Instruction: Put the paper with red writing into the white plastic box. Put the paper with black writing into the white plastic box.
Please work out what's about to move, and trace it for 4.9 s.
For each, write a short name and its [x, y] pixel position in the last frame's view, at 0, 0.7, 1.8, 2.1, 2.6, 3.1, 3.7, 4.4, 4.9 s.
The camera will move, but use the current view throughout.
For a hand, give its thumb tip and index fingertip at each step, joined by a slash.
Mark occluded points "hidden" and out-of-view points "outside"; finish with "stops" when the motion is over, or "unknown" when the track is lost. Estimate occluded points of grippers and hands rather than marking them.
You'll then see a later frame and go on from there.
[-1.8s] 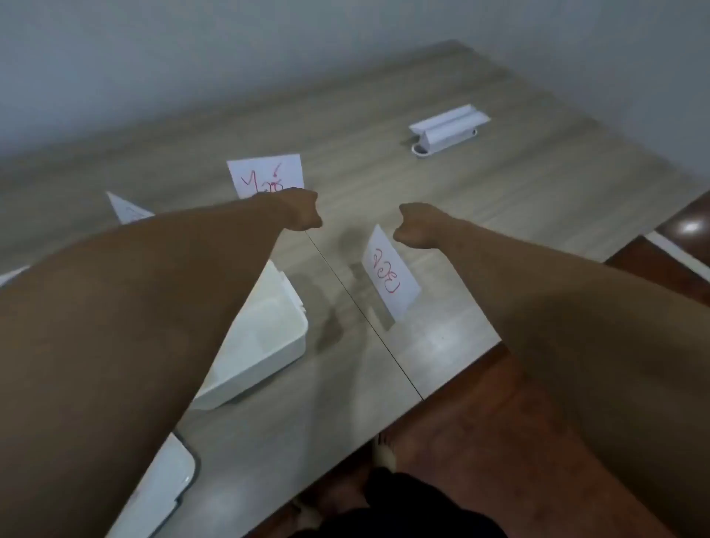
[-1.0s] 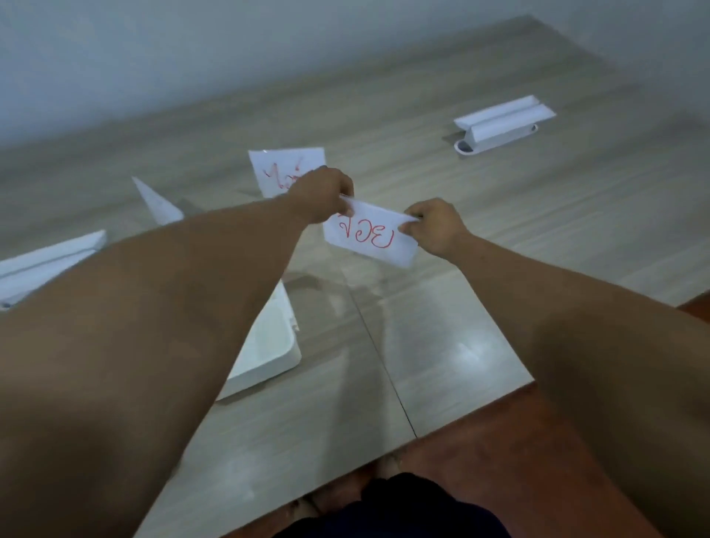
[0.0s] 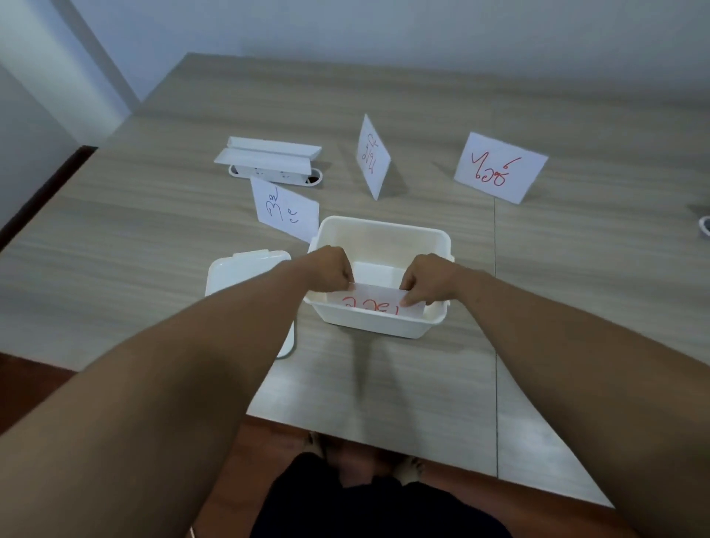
paper card with black writing: [285, 211] [285, 211] [376, 233] [381, 290] [367, 306] [367, 306] [367, 306] [367, 306] hidden
paper card with red writing มิ้น: [373, 156] [373, 156] [373, 156] [373, 156] [373, 156] [373, 156] [374, 163] [397, 187] [382, 287]
left hand: [348, 286]/[348, 288] [263, 176]/[278, 163] [349, 205]/[344, 215] [354, 268]/[352, 274] [347, 276]/[343, 284] [343, 138]/[336, 154] [356, 144]/[374, 126] [370, 154]/[370, 153] [347, 265]/[356, 266]
right hand: [404, 304]/[406, 300] [324, 191]/[325, 184] [416, 208]/[415, 205] [430, 282]/[428, 295] [400, 286]/[411, 305] [406, 173]/[403, 181] [393, 164]/[392, 162] [455, 158]/[451, 152] [434, 279]/[427, 271]

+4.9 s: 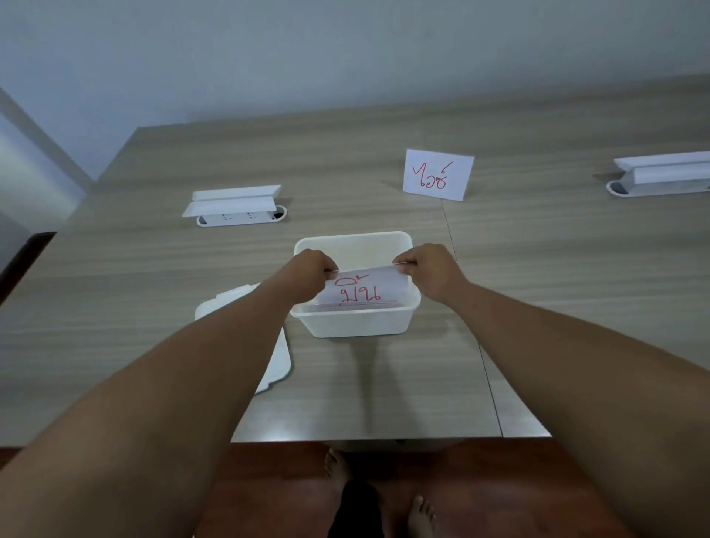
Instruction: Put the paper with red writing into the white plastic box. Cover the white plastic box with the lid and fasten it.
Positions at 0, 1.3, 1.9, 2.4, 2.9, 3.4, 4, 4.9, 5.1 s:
paper card with red writing มิ้น: [361, 288] [357, 317] [357, 317] [357, 317] [357, 317] hidden hidden hidden hidden
paper card with red writing ไอซ์: [437, 174] [437, 174] [436, 180] [414, 168] [363, 223] [354, 292] [351, 303] stops
left hand: [325, 275]/[334, 275] [395, 155]/[393, 160] [413, 161]/[417, 160] [386, 140]/[388, 141] [330, 194]/[332, 191] [318, 280]/[325, 280] [285, 262]/[292, 264] [193, 333]/[188, 343] [200, 334]/[201, 344]
right hand: [402, 268]/[396, 264] [478, 172]/[475, 162] [464, 173]/[461, 171] [446, 144]/[447, 144] [398, 192]/[395, 191] [387, 274]/[385, 275] [375, 254]/[373, 271] [265, 319]/[262, 321] [276, 331]/[272, 333]

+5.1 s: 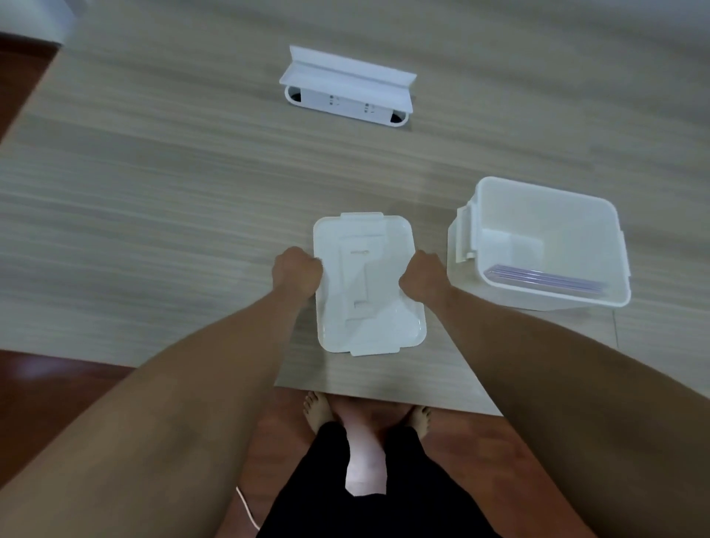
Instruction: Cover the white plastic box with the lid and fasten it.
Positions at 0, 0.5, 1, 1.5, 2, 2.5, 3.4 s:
white plastic lid: [368, 284] [398, 165] [578, 128] [654, 137] [537, 220] [515, 232] [526, 234]
left hand: [315, 263]/[314, 274] [330, 142]/[327, 135] [517, 177]/[517, 158] [631, 137]/[619, 134] [502, 214]/[498, 242] [492, 224]/[470, 234] [523, 212]/[513, 184]
right hand: [414, 281]/[412, 283] [459, 173]/[454, 169] [672, 164]/[669, 148] outside [642, 235]/[640, 256] [625, 250]/[607, 259] [669, 231]/[662, 251]

